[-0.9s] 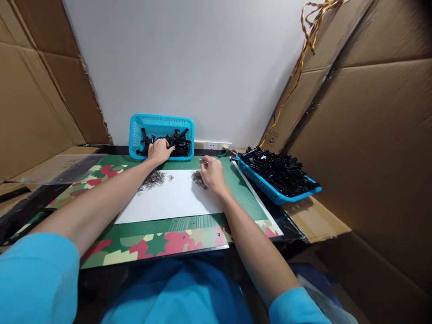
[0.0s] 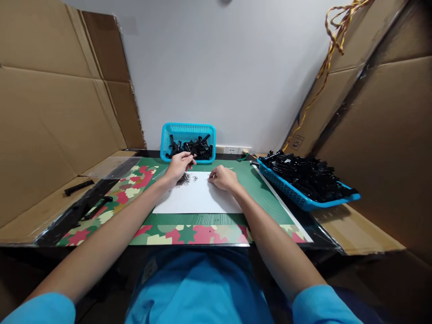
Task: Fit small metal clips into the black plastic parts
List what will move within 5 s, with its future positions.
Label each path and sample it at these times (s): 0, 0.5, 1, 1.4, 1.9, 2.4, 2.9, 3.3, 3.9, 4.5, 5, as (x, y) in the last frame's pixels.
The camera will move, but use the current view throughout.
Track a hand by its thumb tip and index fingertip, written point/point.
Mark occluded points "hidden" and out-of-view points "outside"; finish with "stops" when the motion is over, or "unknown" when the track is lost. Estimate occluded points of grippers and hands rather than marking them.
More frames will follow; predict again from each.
black plastic part: (193, 161) (201, 162) (197, 164) (192, 165) (193, 166) (196, 166) (193, 166) (195, 166) (201, 163) (199, 170) (201, 171)
left hand: (196, 155)/(195, 156) (201, 160)/(198, 165) (206, 163)/(204, 167) (206, 165)/(203, 166) (205, 165)/(199, 170) (205, 168)/(200, 173) (204, 168)/(200, 171) (205, 165)/(201, 170) (200, 162)/(201, 165) (203, 172)/(207, 169) (201, 174)/(207, 169)
right hand: (211, 180)/(211, 179) (205, 162)/(209, 164) (203, 163)/(208, 166) (203, 163)/(208, 166) (202, 165)/(203, 165) (204, 164)/(204, 166) (204, 166)/(205, 167) (203, 166)/(205, 170) (210, 161)/(212, 164) (212, 167)/(213, 168) (213, 168)/(213, 169)

